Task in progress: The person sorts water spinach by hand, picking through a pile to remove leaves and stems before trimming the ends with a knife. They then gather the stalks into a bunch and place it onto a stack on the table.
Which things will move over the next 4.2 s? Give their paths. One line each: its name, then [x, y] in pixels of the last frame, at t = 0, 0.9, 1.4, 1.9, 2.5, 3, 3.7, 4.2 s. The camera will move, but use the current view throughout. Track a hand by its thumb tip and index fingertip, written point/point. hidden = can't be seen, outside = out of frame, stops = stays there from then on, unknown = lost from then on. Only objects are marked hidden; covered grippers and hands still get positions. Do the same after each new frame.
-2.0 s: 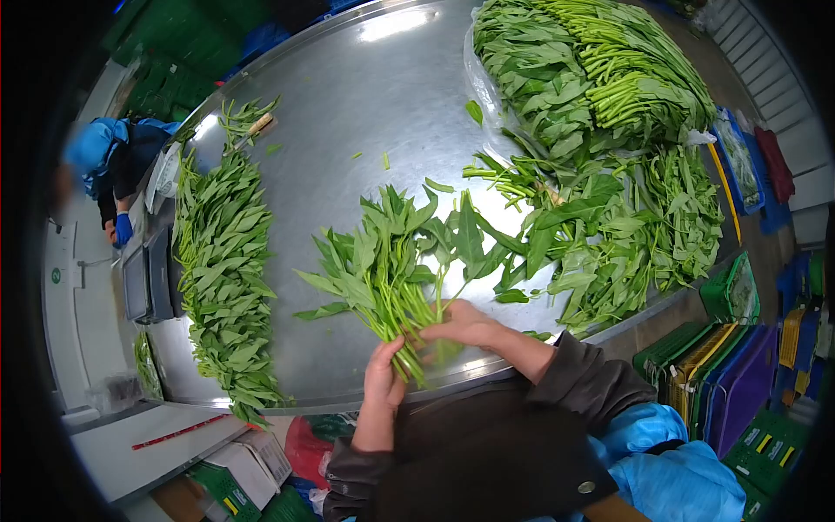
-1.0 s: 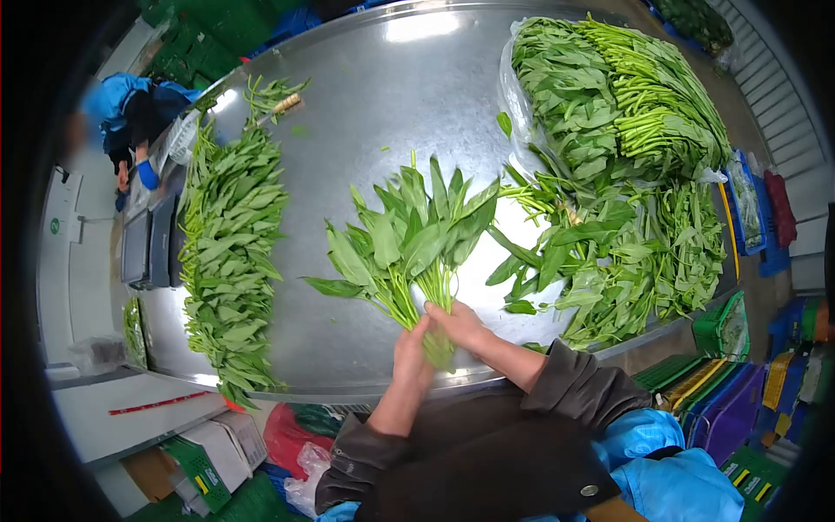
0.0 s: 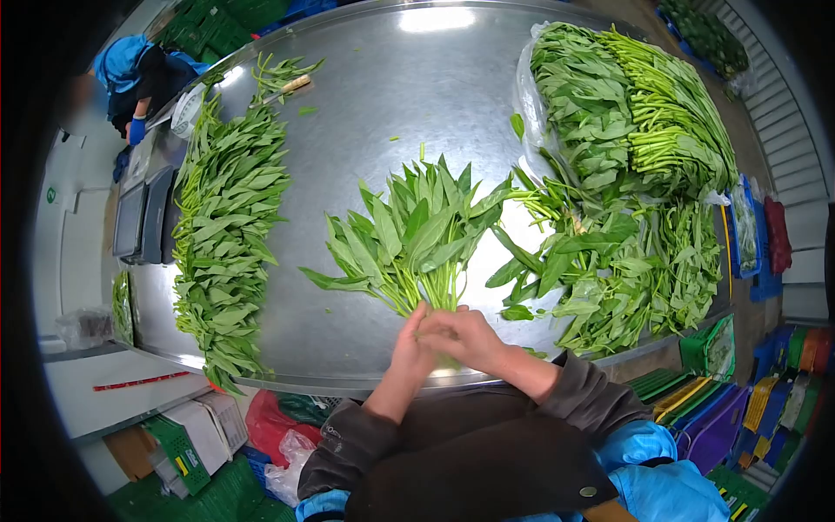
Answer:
bunch of water spinach: [412, 251] [418, 254] [418, 253] [412, 264] [377, 285] [371, 284] [362, 265] [419, 251]
left hand: [413, 305]/[438, 301] [451, 326]/[446, 311] [448, 328]/[442, 312] [439, 336]/[430, 313] [329, 342]/[325, 323] [330, 342]/[325, 324] [330, 337]/[322, 313] [414, 340]/[401, 307]
right hand: [424, 342]/[422, 333] [457, 300]/[463, 300] [457, 315]/[461, 320] [512, 266]/[507, 270] [467, 393]/[487, 390] [355, 374]/[349, 364] [339, 332]/[341, 322] [437, 294]/[410, 296]

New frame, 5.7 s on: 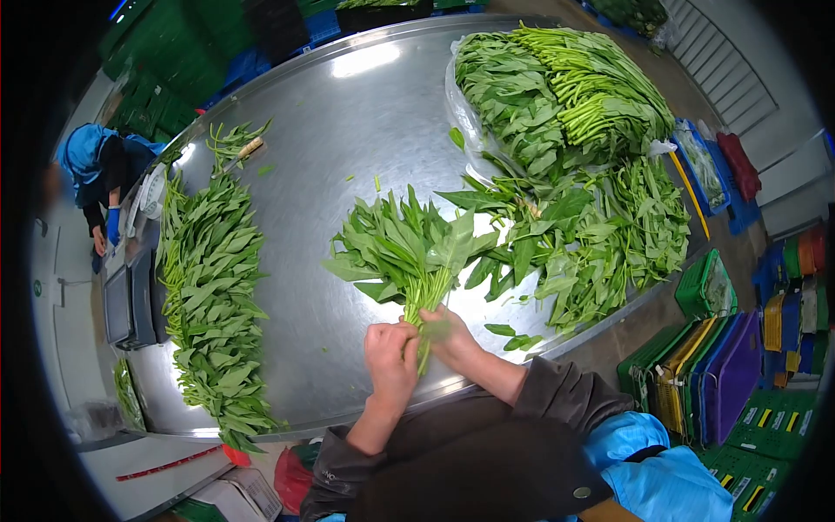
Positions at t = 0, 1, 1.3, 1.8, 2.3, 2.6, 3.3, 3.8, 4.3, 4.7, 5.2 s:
bunch of water spinach: [415, 261] [415, 271] [411, 270] [413, 270] [421, 268] [391, 261] [363, 320] [370, 329] [381, 320] [395, 324] [317, 353]
left hand: [414, 337]/[410, 335] [406, 305]/[397, 312] [406, 306]/[400, 312] [402, 317]/[398, 318] [360, 319]/[358, 306] [369, 319]/[390, 304] [397, 346]/[409, 337] [428, 375]/[422, 357] [422, 373]/[425, 361] [402, 406]/[402, 403] [244, 412]/[251, 396]
right hand: [425, 312]/[416, 304] [414, 322]/[410, 308] [410, 330]/[408, 310] [425, 304]/[415, 301] [424, 297]/[419, 299] [397, 312]/[406, 277] [437, 368]/[438, 362] [427, 362]/[434, 359] [434, 384]/[430, 369] [393, 398]/[327, 387] [293, 394]/[250, 341]

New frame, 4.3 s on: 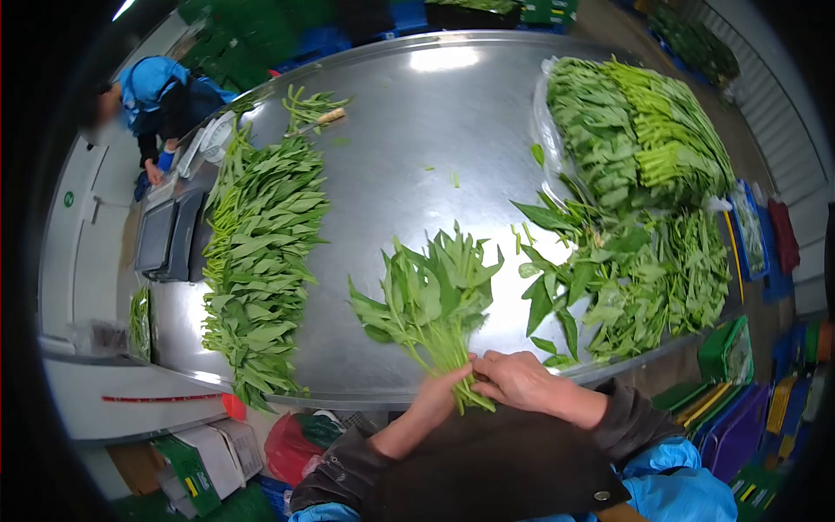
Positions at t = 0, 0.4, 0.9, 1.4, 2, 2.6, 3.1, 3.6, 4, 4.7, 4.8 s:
bunch of water spinach: [434, 311] [451, 317] [366, 328] [242, 376] [259, 353] [254, 340] hidden hidden hidden hidden hidden
left hand: [468, 369]/[472, 359] [447, 396]/[446, 393] [273, 369]/[282, 355] [181, 358]/[191, 354] [199, 336]/[212, 337] [206, 316]/[216, 321] [185, 322]/[164, 323] [329, 338]/[323, 321] [343, 326]/[342, 311] [354, 329]/[350, 311] [353, 329]/[348, 310]
right hand: [480, 381]/[480, 366] [443, 386]/[383, 362] [337, 363]/[306, 301] [238, 379]/[215, 326] [319, 375]/[311, 352] [325, 383]/[319, 366] [333, 381]/[342, 375] [346, 377]/[358, 371] [345, 370]/[361, 370] [350, 374]/[360, 369] [352, 374]/[362, 370]

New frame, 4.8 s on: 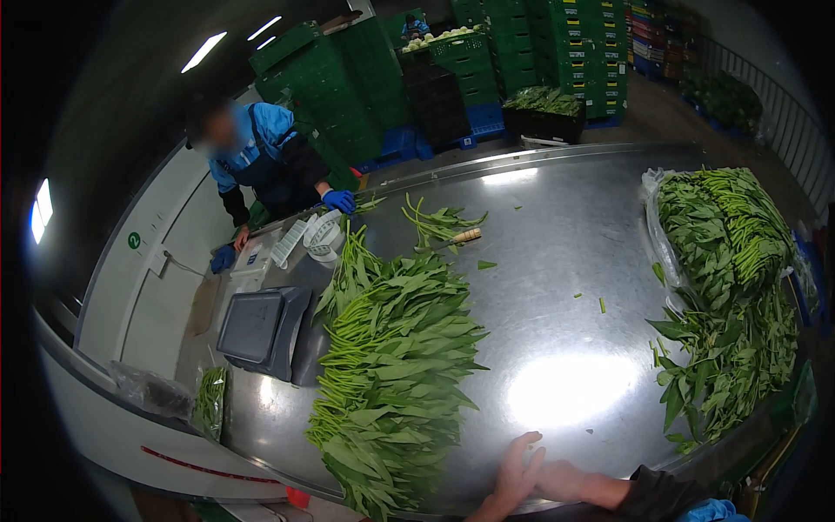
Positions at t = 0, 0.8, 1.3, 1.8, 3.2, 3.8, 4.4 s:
left hand: [541, 451]/[535, 434] [538, 449]/[531, 433] [535, 449]/[531, 434] [524, 450]/[534, 435] [539, 450]/[532, 437] stops

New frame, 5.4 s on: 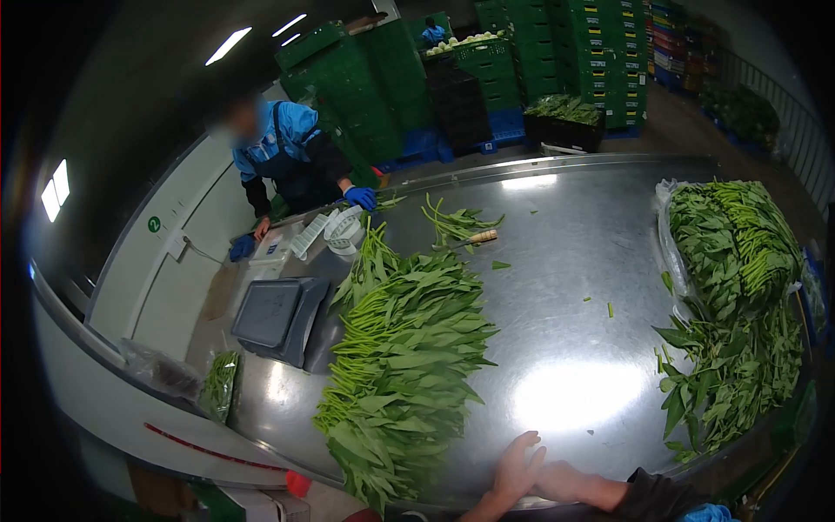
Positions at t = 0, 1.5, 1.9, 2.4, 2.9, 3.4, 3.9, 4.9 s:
curved knife with wooden handle: hidden [714, 336] [718, 335] [732, 331] [756, 329] [714, 387] [705, 397] [751, 371]
pile of loose leaves and stem trimmings: [728, 367] [728, 367] [728, 367] [728, 367] [738, 375] [743, 375] [743, 375] [773, 360]
left hand: [543, 449]/[533, 433] [602, 394]/[584, 377] [686, 357]/[675, 338] [610, 314]/[589, 302] [702, 377]/[700, 353] [642, 432]/[638, 427] [677, 475]/[683, 451] [637, 446]/[632, 429]
right hand: [523, 491]/[527, 485] [744, 404]/[744, 403] [733, 339]/[733, 338] [741, 346]/[744, 334] [759, 349]/[751, 344] [722, 403]/[714, 396] [712, 419]/[703, 413] [751, 380]/[754, 375]

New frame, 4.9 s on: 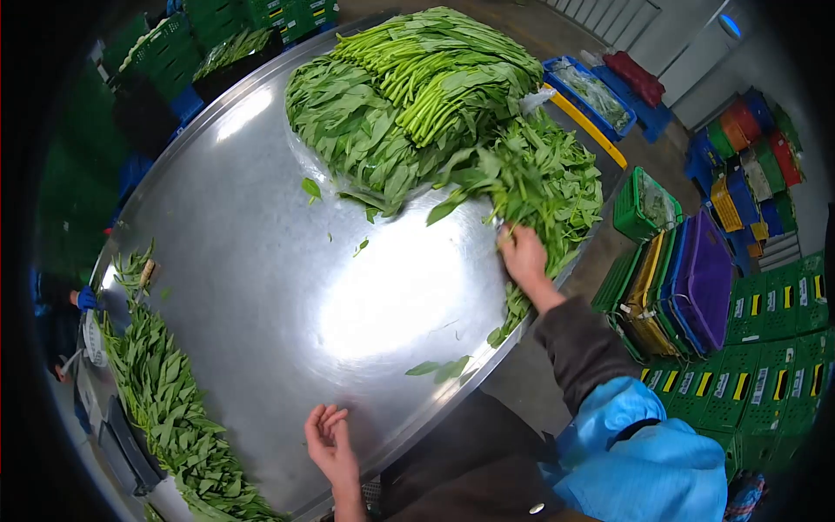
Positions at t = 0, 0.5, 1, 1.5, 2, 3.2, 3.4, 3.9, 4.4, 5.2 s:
curved knife with wooden handle: [500, 224] [461, 276] [468, 302] [481, 246] [544, 228] [606, 193] [598, 193] [558, 199] [523, 205] [534, 188]
pile of loose leaves and stem trimmings: [541, 189] [532, 194] [532, 194] [532, 194] [532, 194] [532, 194] [532, 194] [532, 194] [552, 168] [591, 126]
left hand: [339, 423]/[321, 406] [456, 363]/[431, 320] [322, 396]/[308, 383] [466, 323]/[450, 310] [506, 330]/[499, 328] [572, 186]/[574, 173] [539, 192]/[542, 180] [541, 233]/[545, 213] [468, 238]/[461, 230] [480, 225]/[480, 225]
right hand: [504, 236]/[509, 226] [470, 301]/[468, 293] [485, 303]/[481, 297] [508, 257]/[505, 244] [566, 241]/[561, 238] [611, 205]/[597, 209] [611, 206]/[603, 203] [512, 273]/[506, 266] [534, 208]/[532, 202] [550, 198]/[546, 191]

